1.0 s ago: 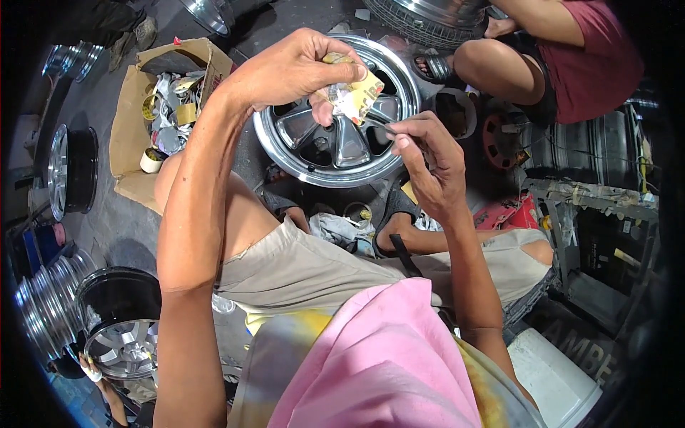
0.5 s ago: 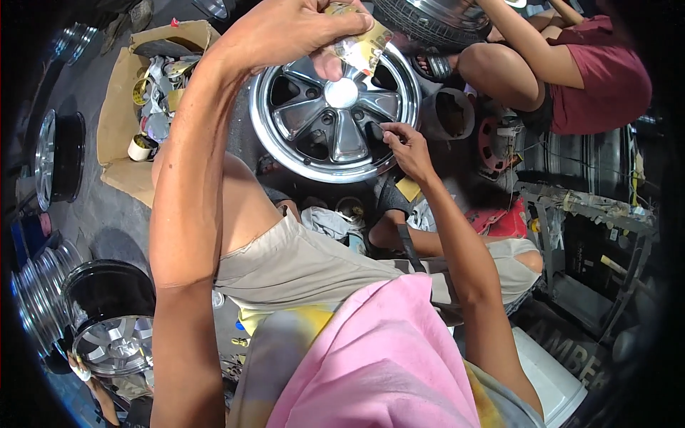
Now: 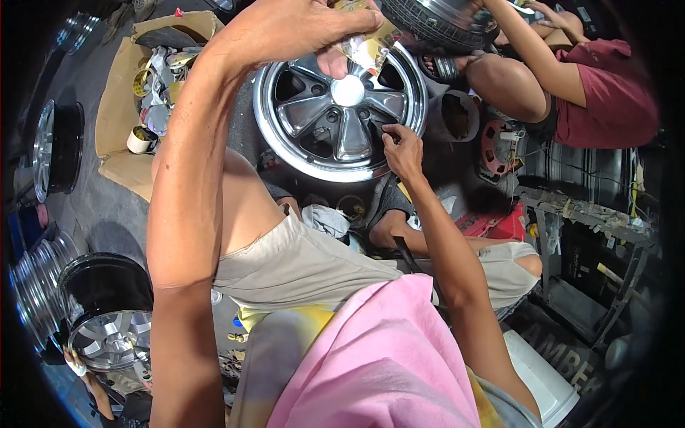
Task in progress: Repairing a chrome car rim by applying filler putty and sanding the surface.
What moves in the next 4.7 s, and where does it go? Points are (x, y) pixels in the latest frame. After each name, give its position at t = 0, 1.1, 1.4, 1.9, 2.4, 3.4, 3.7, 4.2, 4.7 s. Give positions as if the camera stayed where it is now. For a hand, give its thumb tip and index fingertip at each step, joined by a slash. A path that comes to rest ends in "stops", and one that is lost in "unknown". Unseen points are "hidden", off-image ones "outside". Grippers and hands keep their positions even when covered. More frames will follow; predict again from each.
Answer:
yellow printed cardboard piece with putty: (367, 41) (366, 44) (367, 46) (369, 54) (396, 87) (389, 53) stops
flat metal putty blade: (378, 129) (376, 131) (378, 131) (385, 124) (406, 40) (396, 15) (392, 13) stops
left hand: (387, 17)/(377, 39) (384, 21)/(368, 44) (388, 24)/(374, 45) (401, 31)/(393, 48) (418, 70)/(412, 76) (405, 24)/(369, 52) (402, 25)/(371, 54) (400, 28)/(379, 57) (397, 25)/(373, 55)
right hand: (387, 135)/(387, 128) (386, 140)/(385, 131) (387, 139)/(386, 132) (398, 131)/(396, 127) (423, 66)/(416, 54) (380, 131)/(378, 121) stops

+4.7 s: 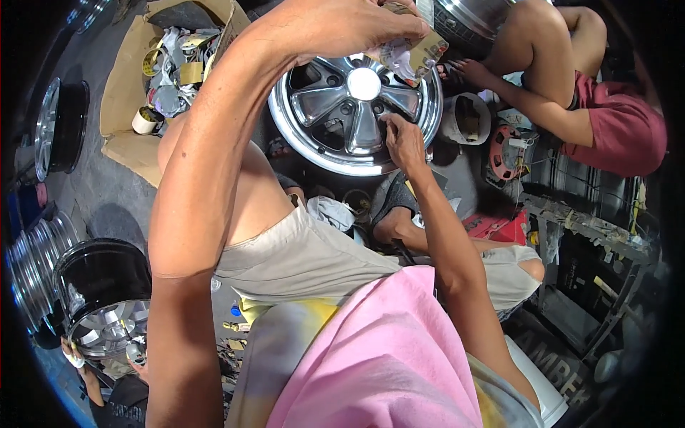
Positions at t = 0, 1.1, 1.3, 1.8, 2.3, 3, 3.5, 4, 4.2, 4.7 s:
yellow printed cardboard piece with putty: (415, 51) (411, 53) (412, 54) (410, 54) (411, 55) (410, 57) (410, 56) (419, 73) (430, 100) (493, 155)
flat metal putty blade: (425, 12) (421, 13) (423, 14) (420, 13) (420, 13) (420, 17) (419, 16) (436, 31) (456, 67) (534, 154)
left hand: (431, 25)/(405, 52) (428, 28)/(404, 54) (426, 29)/(401, 54) (423, 28)/(396, 54) (431, 29)/(394, 53) (429, 30)/(409, 57) (427, 30)/(408, 56) (430, 55)/(419, 60) (446, 88)/(431, 94) (515, 153)/(493, 147)
right hand: (390, 124)/(385, 116) (388, 124)/(384, 118) (387, 124)/(384, 116) (389, 131)/(384, 119) (396, 124)/(390, 112) (390, 127)/(387, 119) (392, 124)/(389, 112) (421, 110)/(419, 103) (474, 95)/(450, 87) (547, 154)/(529, 145)

